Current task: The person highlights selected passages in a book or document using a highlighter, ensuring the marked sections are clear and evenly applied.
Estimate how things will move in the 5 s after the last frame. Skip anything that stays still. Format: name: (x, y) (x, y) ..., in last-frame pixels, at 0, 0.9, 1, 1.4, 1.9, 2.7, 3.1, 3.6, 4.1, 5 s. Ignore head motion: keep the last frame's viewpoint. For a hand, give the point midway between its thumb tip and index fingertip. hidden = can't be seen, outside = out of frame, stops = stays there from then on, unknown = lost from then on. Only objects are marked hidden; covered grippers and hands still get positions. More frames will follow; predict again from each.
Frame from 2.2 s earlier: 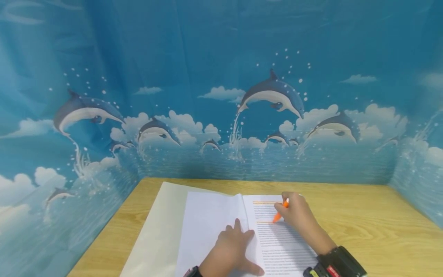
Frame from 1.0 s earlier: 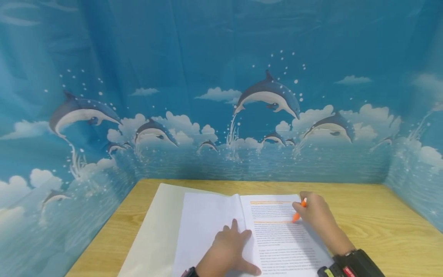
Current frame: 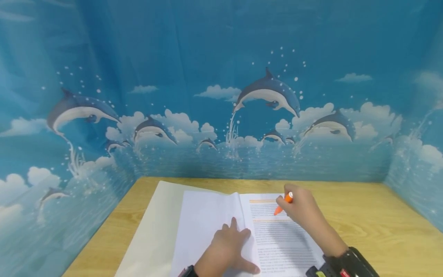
orange highlighter: (284, 204) (261, 212) (261, 212) (261, 212) (264, 212) (274, 211) (279, 211) (289, 212) (300, 212) (307, 211)
right hand: (280, 201) (258, 208) (258, 209) (260, 210) (264, 210) (273, 208) (279, 209) (287, 208) (297, 208) (301, 206)

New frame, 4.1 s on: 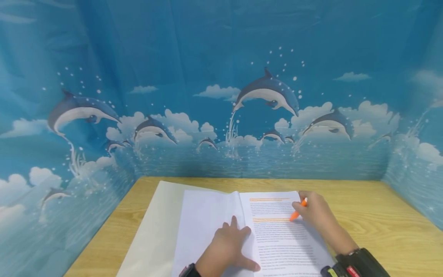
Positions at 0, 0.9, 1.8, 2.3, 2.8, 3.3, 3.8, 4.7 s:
orange highlighter: (299, 210) (307, 209) (262, 210) (261, 211) (262, 212) (266, 212) (273, 211) (290, 211)
right hand: (296, 206) (301, 204) (260, 205) (260, 208) (261, 209) (266, 208) (272, 208) (285, 209)

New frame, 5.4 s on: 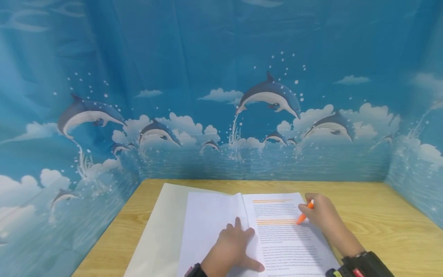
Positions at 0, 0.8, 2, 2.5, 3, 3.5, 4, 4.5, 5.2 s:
orange highlighter: (306, 212) (310, 212) (274, 211) (266, 214) (266, 215) (268, 215) (273, 214) (279, 214) (287, 214)
right hand: (300, 208) (305, 205) (273, 209) (265, 212) (266, 213) (269, 213) (272, 212) (278, 212) (284, 212)

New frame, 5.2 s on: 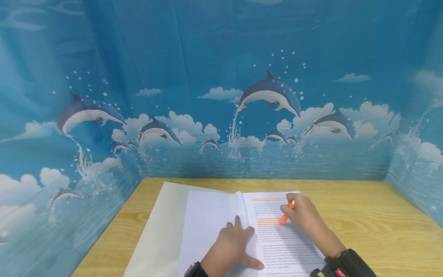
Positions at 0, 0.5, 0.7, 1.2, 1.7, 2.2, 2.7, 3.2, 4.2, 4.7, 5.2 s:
orange highlighter: (287, 212) (294, 213) (296, 213) (303, 213) (310, 212) (312, 212) (297, 210) (266, 213) (265, 214) (269, 213) (274, 213)
right hand: (283, 210) (288, 209) (291, 209) (297, 207) (304, 205) (307, 203) (292, 205) (265, 210) (264, 212) (268, 211) (271, 211)

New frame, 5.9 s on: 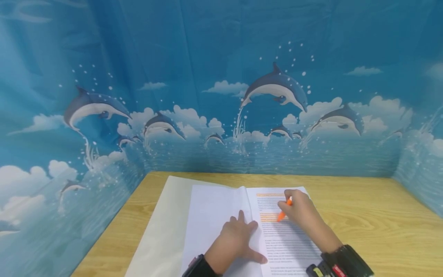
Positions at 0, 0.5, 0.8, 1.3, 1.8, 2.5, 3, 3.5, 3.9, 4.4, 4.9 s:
orange highlighter: (285, 209) (294, 209) (299, 210) (309, 210) (317, 209) (314, 207) (271, 210) (270, 212) (271, 212) (274, 212) (278, 212)
right hand: (283, 206) (290, 206) (295, 206) (304, 205) (312, 201) (308, 202) (271, 208) (269, 209) (271, 210) (273, 209) (277, 209)

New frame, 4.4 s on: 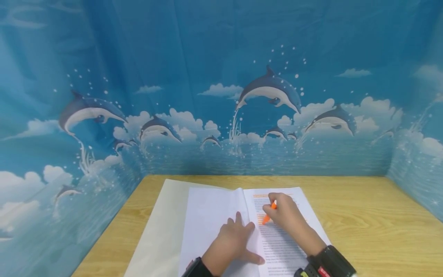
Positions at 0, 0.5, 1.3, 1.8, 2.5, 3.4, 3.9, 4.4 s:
orange highlighter: (270, 212) (274, 213) (285, 213) (295, 213) (307, 213) (313, 212) stops
right hand: (270, 210) (274, 209) (283, 210) (289, 208) (302, 209) (308, 208) stops

